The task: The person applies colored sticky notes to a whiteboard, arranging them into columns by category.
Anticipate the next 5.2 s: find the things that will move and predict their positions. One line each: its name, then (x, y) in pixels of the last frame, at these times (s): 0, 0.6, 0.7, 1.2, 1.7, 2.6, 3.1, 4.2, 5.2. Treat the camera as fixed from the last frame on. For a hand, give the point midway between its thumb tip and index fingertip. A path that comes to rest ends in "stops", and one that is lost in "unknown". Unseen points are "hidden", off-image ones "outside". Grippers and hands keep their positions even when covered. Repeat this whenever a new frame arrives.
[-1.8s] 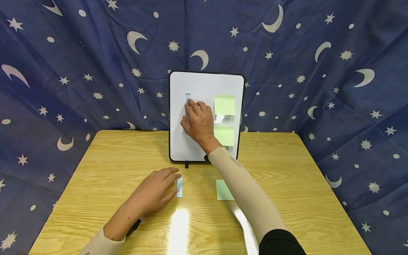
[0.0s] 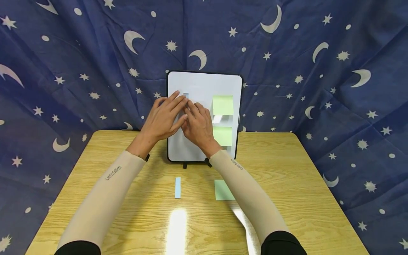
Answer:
left hand: (186, 107) (190, 104) (190, 104) (187, 104) (187, 107) (182, 114) (180, 127) (178, 162) (174, 184)
right hand: (183, 111) (184, 112) (184, 112) (184, 112) (184, 113) (187, 115) (187, 125) (181, 151) (177, 175)

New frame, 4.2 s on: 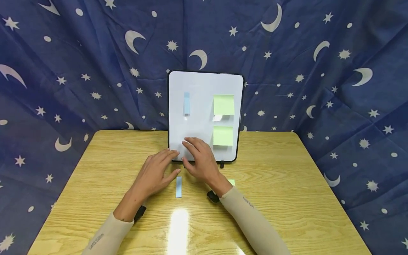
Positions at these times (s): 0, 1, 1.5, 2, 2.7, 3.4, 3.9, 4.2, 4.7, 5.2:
left hand: (179, 161) (175, 183) (175, 189) stops
right hand: (182, 150) (178, 175) (178, 189) (177, 191) (176, 187) (177, 194) (177, 188) (178, 187) (178, 184) (178, 183)

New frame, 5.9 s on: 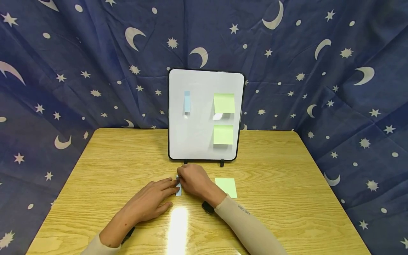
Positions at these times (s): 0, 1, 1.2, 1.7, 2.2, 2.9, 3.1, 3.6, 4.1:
narrow light blue sticky note: (179, 177) (179, 174) (179, 174) (179, 174) (180, 164) (184, 154) (185, 151) (186, 144) (184, 138)
right hand: (180, 178) (180, 174) (180, 173) (181, 172) (183, 165) (186, 156) (187, 152) (188, 146) (186, 140)

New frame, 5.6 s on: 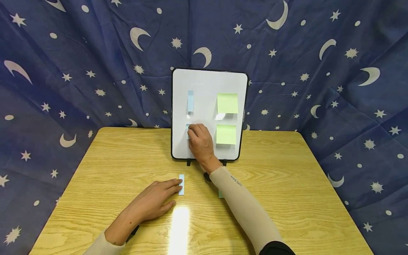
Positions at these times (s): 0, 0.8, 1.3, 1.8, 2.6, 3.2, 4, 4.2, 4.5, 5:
left hand: (179, 194) (178, 194) (178, 194) (179, 194) (181, 165) (185, 147) (192, 139) stops
right hand: (190, 132) (189, 134) (188, 138) (191, 143) stops

